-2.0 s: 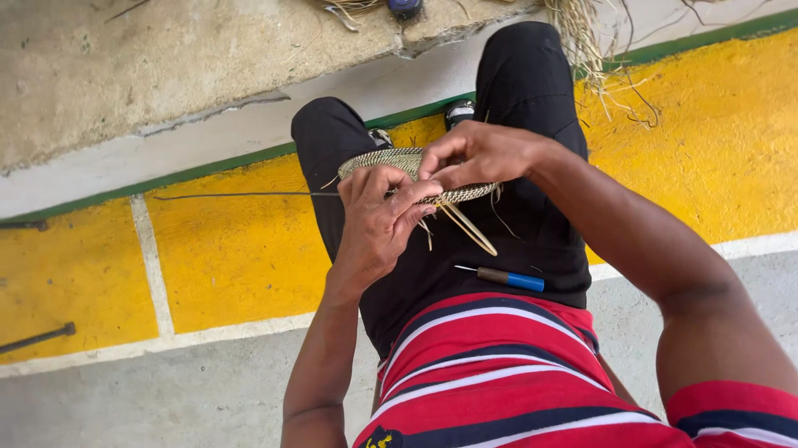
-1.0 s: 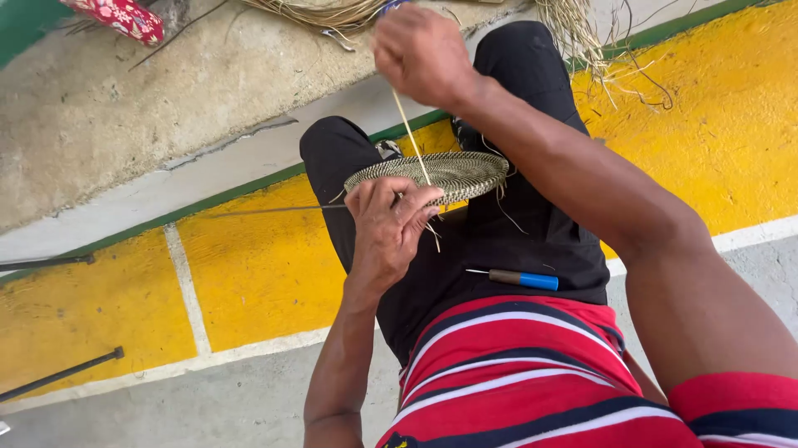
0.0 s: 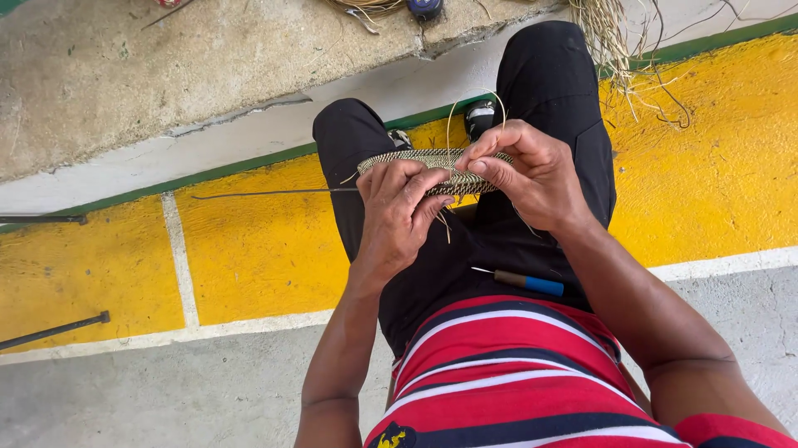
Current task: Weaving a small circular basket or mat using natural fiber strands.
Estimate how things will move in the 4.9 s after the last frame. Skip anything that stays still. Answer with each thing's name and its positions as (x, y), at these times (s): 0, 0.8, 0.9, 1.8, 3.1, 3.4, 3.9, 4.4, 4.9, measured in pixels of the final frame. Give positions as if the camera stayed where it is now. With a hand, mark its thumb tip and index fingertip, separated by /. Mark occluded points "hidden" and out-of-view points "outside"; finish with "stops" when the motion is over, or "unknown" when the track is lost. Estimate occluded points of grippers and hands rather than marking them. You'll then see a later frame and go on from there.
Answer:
pale fiber weaving strand: (474, 96) (483, 221) (443, 165) (429, 119) (479, 120) (489, 140) (491, 229) (445, 145) (435, 151)
left hand: (451, 204)/(449, 174) (450, 207)/(450, 186) (451, 207)/(450, 186) (451, 207)/(445, 181) (451, 206)/(447, 175) (449, 205)/(448, 176) (453, 211)/(446, 189) (455, 214)/(433, 182) (453, 211)/(447, 185)
right hand: (475, 167)/(477, 156) (445, 171)/(436, 169) (444, 137)/(438, 133) (412, 18)/(428, 38) (457, 187)/(460, 178) (453, 200)/(455, 189) (472, 185)/(456, 173) (453, 124)/(444, 124) (434, 94)/(457, 106)

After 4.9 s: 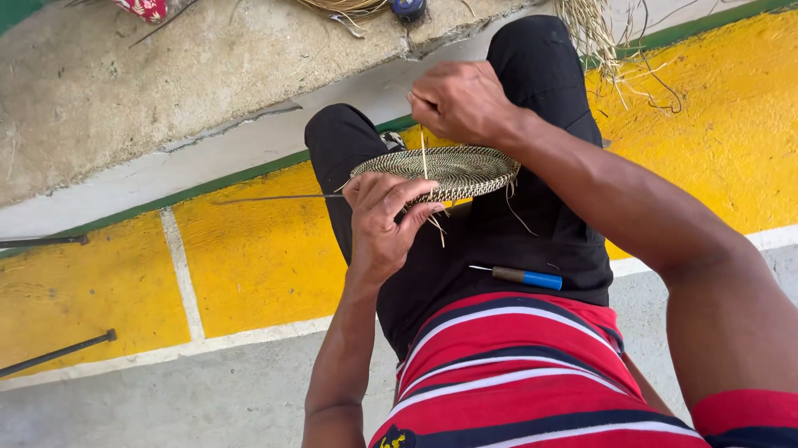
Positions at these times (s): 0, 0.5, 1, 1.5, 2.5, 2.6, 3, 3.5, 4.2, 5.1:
round woven fiber basket: (435, 173) (433, 173) (427, 187) (425, 184) (433, 187) (431, 188) (422, 184) (428, 181) (423, 183) (427, 172)
pale fiber weaving strand: (424, 152) (384, 130) (402, 148) (410, 137) (385, 133) (400, 134) (455, 152) (517, 194) (462, 118) (433, 152)
left hand: (443, 209)/(436, 184) (450, 210)/(427, 170) (392, 232)/(396, 211) (383, 213)/(386, 201) (439, 218)/(434, 194) (439, 217)/(434, 196) (448, 218)/(446, 194) (440, 203)/(447, 177) (432, 206)/(445, 181) (435, 211)/(441, 189)
right hand: (420, 96)/(443, 107) (432, 131)/(437, 125) (472, 216)/(458, 205) (486, 205)/(458, 200) (466, 159)/(457, 164) (447, 171)/(448, 181) (458, 174)/(469, 184) (574, 220)/(545, 217) (464, 184)/(470, 172) (438, 134)/(428, 135)

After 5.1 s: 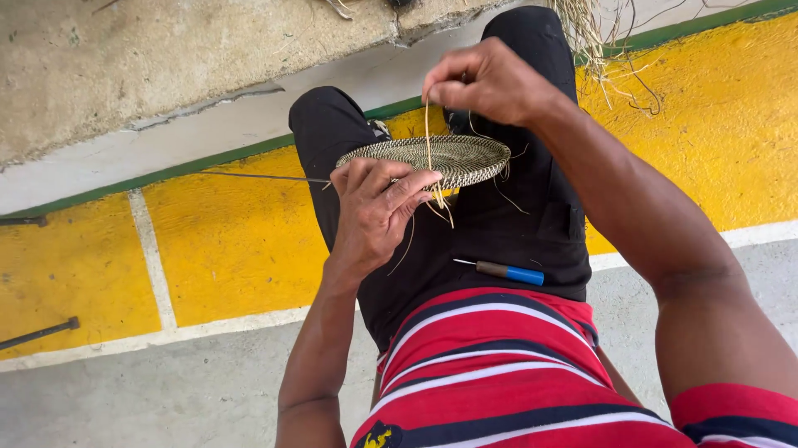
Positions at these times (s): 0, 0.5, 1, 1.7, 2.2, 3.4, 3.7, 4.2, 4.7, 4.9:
round woven fiber basket: (424, 163) (421, 167) (418, 171) (420, 173) (418, 173) (427, 172) (428, 172) (429, 162) (424, 171) (416, 187)
pale fiber weaving strand: (428, 143) (415, 130) (433, 174) (445, 121) (475, 155) (448, 222) (448, 221) (411, 143) (412, 137) (418, 149)
left hand: (430, 203)/(438, 180) (427, 197)/(434, 177) (431, 197)/(430, 170) (435, 200)/(433, 171) (435, 202)/(435, 174) (436, 218)/(439, 199) (434, 212)/(437, 193) (435, 207)/(436, 188) (425, 219)/(399, 189) (435, 229)/(415, 207)
right hand: (434, 125)/(423, 126) (406, 56)/(426, 69) (469, 206)/(455, 185) (443, 184)/(445, 168) (449, 193)/(449, 182) (440, 108)/(433, 112) (430, 185)/(429, 187) (400, 80)/(411, 81) (448, 211)/(444, 191) (475, 213)/(469, 197)

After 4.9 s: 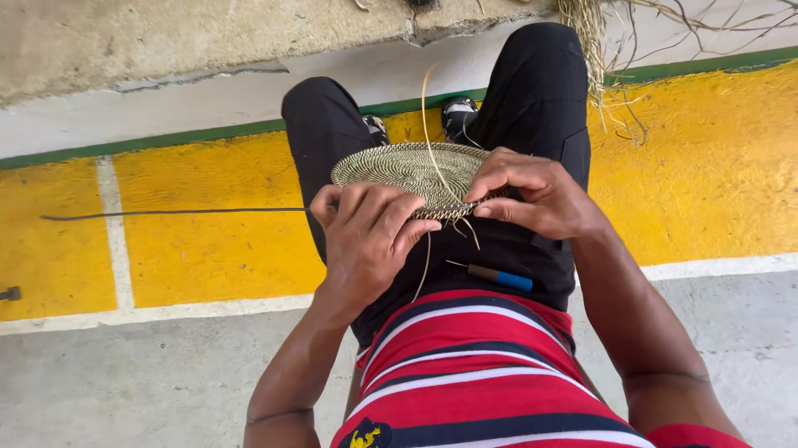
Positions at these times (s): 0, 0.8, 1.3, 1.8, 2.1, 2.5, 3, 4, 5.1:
round woven fiber basket: (420, 179) (430, 171) (429, 168) (425, 167) stops
pale fiber weaving strand: (426, 139) (438, 133) (452, 116) (474, 135) (486, 134) (493, 139) (495, 135) (482, 213) (454, 187)
left hand: (437, 224)/(419, 200) (430, 204)/(418, 193) (441, 203)/(438, 190) (422, 196)/(455, 172) (426, 191)/(454, 171) (428, 191)/(454, 172) (430, 190)/(454, 173) (426, 207)/(452, 187) (421, 203)/(446, 187)
right hand: (478, 211)/(473, 195) (462, 200)/(474, 188) (451, 159)/(454, 174) (499, 232)/(498, 220) (469, 194)/(473, 182) (468, 195)/(477, 184) (471, 194)/(479, 187) (468, 198)/(463, 186) (433, 146)/(445, 151)

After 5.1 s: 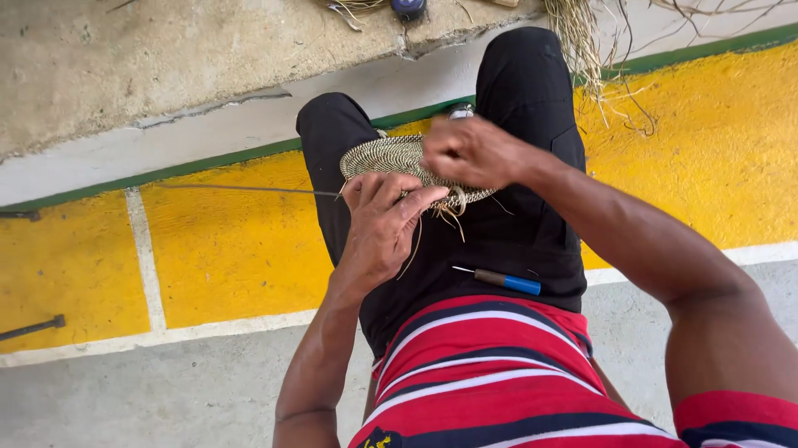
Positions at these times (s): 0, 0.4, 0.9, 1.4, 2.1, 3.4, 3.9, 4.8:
pale fiber weaving strand: (455, 193) (418, 142) (447, 136) (469, 157) (451, 210) (452, 155) (467, 146) (464, 189)
left hand: (422, 209)/(445, 193) (426, 204)/(445, 192) (427, 192)/(438, 177) (424, 192)/(436, 173) (429, 196)/(441, 184) (428, 192)/(429, 165) (439, 188)/(440, 164) (438, 197)/(445, 177)
right hand: (432, 154)/(445, 159) (404, 78)/(417, 82) (470, 199)/(467, 181) (453, 200)/(458, 188) (443, 177)/(429, 171) (467, 124)/(459, 140) (461, 185)/(462, 170) (468, 181)/(462, 168)

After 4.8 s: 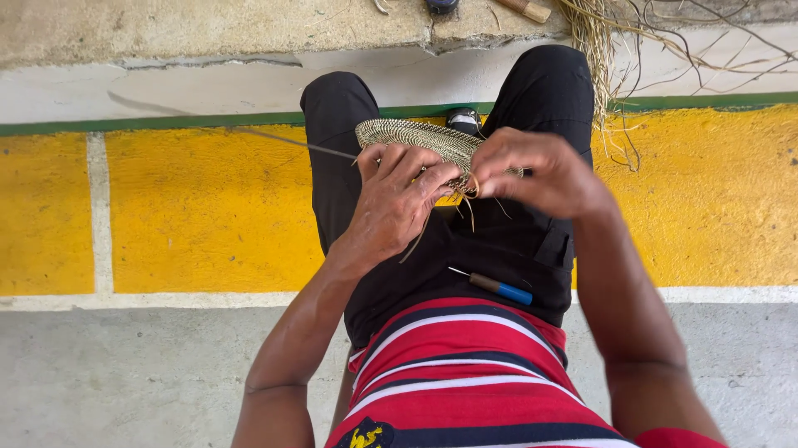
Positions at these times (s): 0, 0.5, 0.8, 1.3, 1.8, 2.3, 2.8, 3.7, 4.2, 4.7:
round woven fiber basket: (440, 152) (443, 151) (448, 152) (446, 147) (446, 171) (452, 176) (451, 173) (431, 169) (434, 166) (441, 179)
pale fiber weaving strand: (473, 187) (446, 131) (443, 132) (447, 118) (450, 136) (455, 141) (444, 132) (479, 189) (477, 199) hidden
left hand: (446, 190)/(459, 171) (445, 187)/(454, 167) (448, 186)/(456, 165) (452, 186)/(457, 151) (420, 204)/(423, 185) (417, 202)/(419, 192) (456, 199)/(454, 178) (432, 195)/(461, 177) (425, 189)/(457, 170) (466, 218)/(466, 190)
right hand: (477, 179)/(475, 165) (452, 122)/(443, 123) (438, 125)/(456, 137) (473, 164)/(469, 151) (492, 214)/(478, 201) (495, 215)/(467, 203) (488, 191)/(470, 163) (499, 183)/(490, 186) (513, 217)/(492, 201) (488, 284)/(487, 270)

